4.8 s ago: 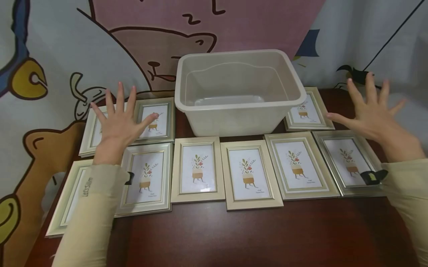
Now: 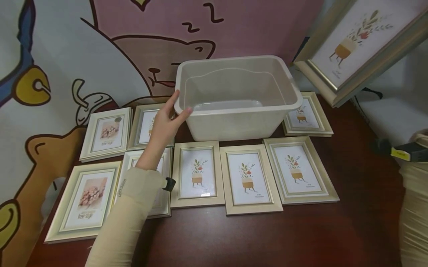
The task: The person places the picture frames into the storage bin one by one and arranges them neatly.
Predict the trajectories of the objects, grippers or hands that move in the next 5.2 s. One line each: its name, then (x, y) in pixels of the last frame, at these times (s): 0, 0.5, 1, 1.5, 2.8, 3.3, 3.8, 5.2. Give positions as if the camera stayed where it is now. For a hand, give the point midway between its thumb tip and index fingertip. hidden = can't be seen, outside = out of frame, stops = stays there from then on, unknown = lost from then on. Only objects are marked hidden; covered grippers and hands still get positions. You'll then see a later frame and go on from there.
silver-grey picture frame: hidden hidden (294, 47) (282, 68) (273, 91) (274, 94) stops

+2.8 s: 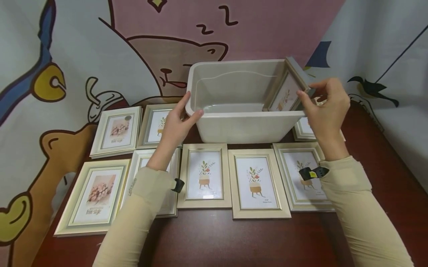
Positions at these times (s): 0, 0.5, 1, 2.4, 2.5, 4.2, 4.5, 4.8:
right hand: (313, 86) (317, 93) (326, 100) (325, 153) (325, 152) unknown

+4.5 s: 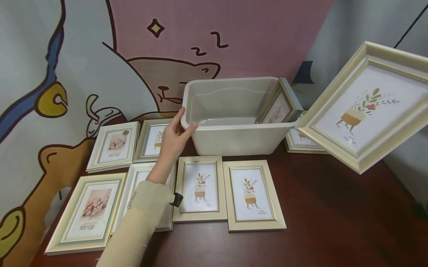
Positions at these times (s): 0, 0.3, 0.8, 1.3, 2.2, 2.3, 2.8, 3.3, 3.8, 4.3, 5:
cream ridged picture frame: hidden hidden (327, 60) (289, 70) (273, 101) (274, 101) (271, 103) (267, 103) stops

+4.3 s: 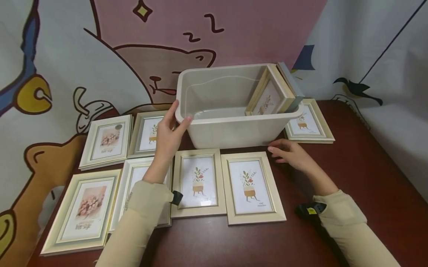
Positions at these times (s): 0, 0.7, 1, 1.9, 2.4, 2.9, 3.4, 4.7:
light wood picture frame: (252, 187) (252, 188) (254, 189) (259, 182) (279, 144) (285, 72) (279, 57) (261, 100)
right hand: (275, 147) (266, 159) (270, 160) (291, 150) (335, 114) (362, 56) (344, 41) (284, 97)

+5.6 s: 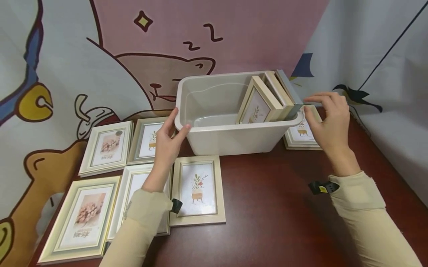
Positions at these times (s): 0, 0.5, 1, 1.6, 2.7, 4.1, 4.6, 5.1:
cream ridged picture frame: (303, 128) (303, 128) (303, 128) (300, 130) (313, 150) hidden hidden hidden
right hand: (312, 101) (321, 99) (320, 100) (315, 114) (334, 127) unknown

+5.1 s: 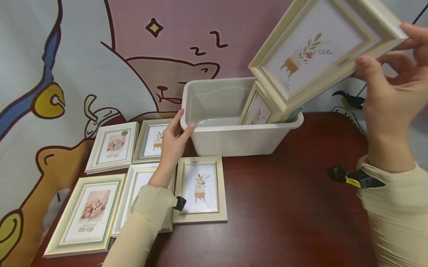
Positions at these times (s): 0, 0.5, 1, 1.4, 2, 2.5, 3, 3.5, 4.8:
cream ridged picture frame: hidden (258, 89) (255, 103) (253, 108) (254, 108) (254, 108) (254, 108) (254, 108) hidden
light wood picture frame: (200, 188) (200, 188) (200, 188) (200, 188) (200, 188) (200, 188) (200, 188) (210, 198) (259, 135)

